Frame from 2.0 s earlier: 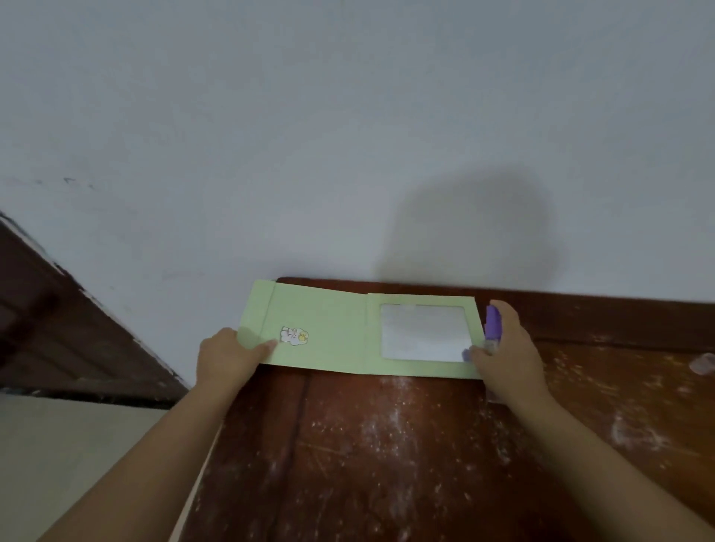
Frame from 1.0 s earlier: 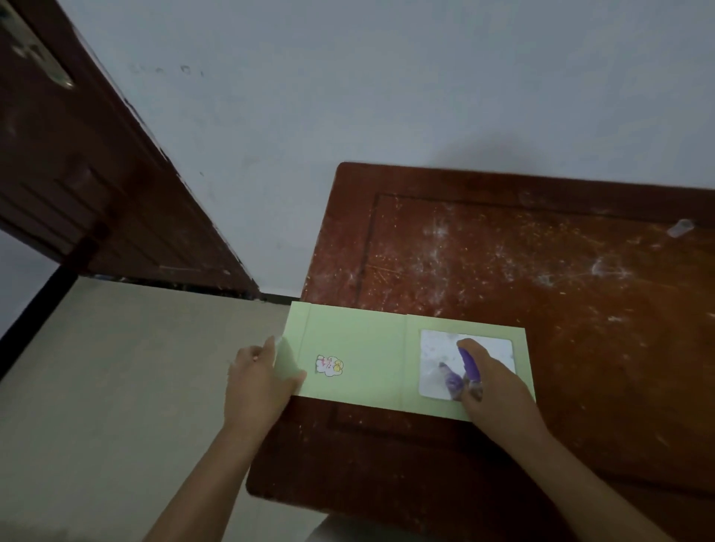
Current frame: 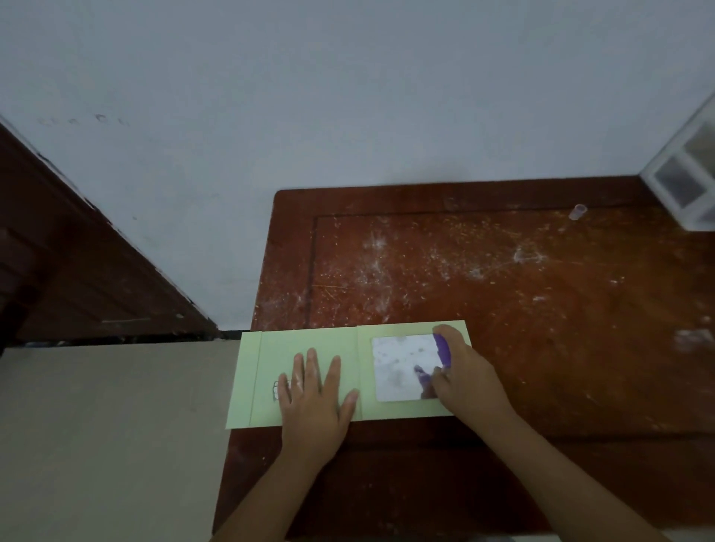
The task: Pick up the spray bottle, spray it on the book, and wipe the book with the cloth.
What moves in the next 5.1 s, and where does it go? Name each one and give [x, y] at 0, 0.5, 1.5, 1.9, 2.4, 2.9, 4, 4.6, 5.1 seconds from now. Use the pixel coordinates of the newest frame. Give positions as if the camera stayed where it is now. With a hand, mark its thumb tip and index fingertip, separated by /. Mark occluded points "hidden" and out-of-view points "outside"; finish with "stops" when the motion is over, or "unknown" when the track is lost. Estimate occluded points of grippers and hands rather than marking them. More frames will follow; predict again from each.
small spray bottle with purple top: [446, 362] [534, 361] [578, 355] stops
white cloth: hidden outside outside outside [471, 372] [440, 350] [448, 391] [449, 373] [381, 389]
left hand: [346, 378]/[332, 385] [391, 388]/[369, 361] [578, 394]/[524, 417] [545, 382]/[492, 389] [346, 380]/[319, 389] [328, 382]/[319, 388] [331, 384]/[322, 401] [333, 385]/[321, 392] [336, 385]/[320, 386]
right hand: [431, 363]/[430, 326] [511, 354]/[537, 311] outside [697, 468]/[682, 418] [430, 365]/[432, 342] [450, 365]/[440, 337] [462, 391]/[445, 397] [454, 373]/[452, 372] [383, 384]/[386, 401]

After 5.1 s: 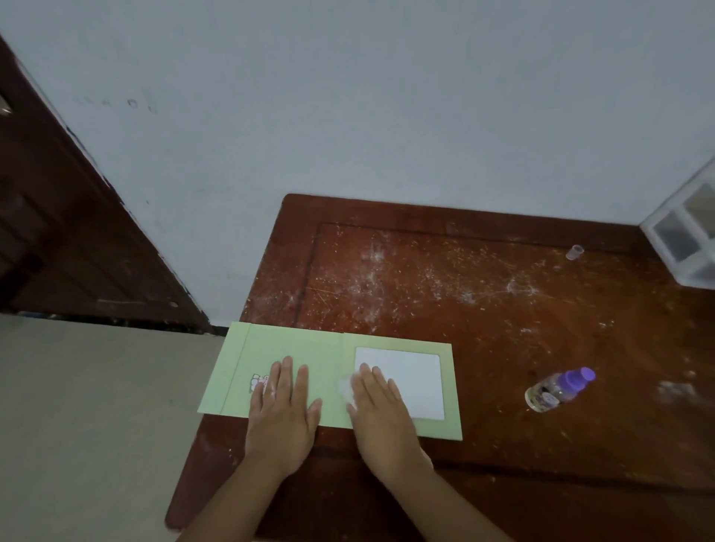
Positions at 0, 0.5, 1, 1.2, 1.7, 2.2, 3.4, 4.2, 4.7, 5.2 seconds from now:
light green folding mirror book: [334, 379] [334, 379] [334, 379] [334, 379] [334, 379] [341, 378] [342, 364] [388, 364] [399, 364] [392, 373]
white cloth: [355, 393] [365, 416] [343, 356] [349, 411] [353, 362] [401, 344] [482, 437] [543, 442] stops
left hand: [314, 387]/[298, 387] [311, 388]/[295, 401] [313, 392]/[300, 399] [309, 413]/[299, 411] [311, 403]/[300, 407] [219, 398]/[220, 374] [251, 394]/[219, 386] [366, 366]/[353, 308] [376, 365]/[350, 341] [377, 396]/[359, 348]
right hand: [360, 392]/[362, 412] [379, 414]/[379, 431] [332, 361]/[339, 335] [358, 407]/[351, 410] [359, 394]/[352, 377] [397, 356]/[404, 350] [496, 441]/[487, 417] [449, 375]/[454, 357] [431, 380]/[452, 348] [433, 387]/[441, 366]

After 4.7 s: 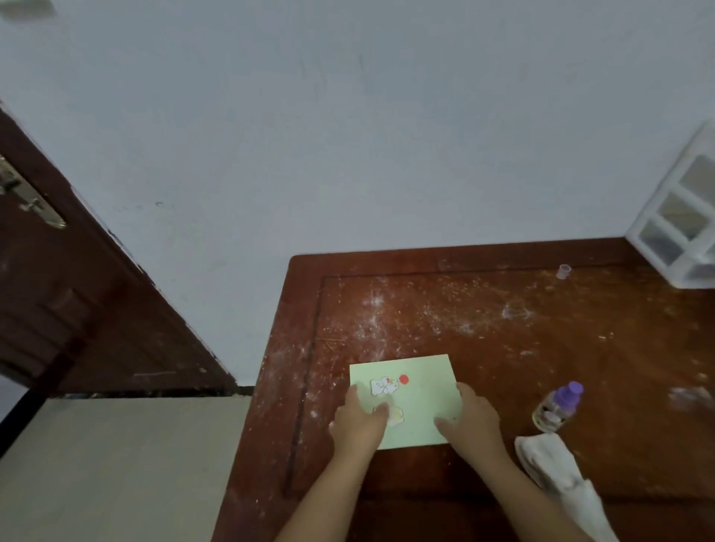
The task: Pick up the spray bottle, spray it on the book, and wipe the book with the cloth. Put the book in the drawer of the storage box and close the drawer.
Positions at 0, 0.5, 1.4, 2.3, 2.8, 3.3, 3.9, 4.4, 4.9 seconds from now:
light green folding mirror book: [407, 401] [398, 407] outside outside outside outside outside outside outside
left hand: [381, 404]/[357, 384] [382, 432]/[360, 389] outside outside outside outside outside outside outside
right hand: [436, 413]/[454, 379] [437, 419]/[445, 398] outside outside outside outside outside outside outside

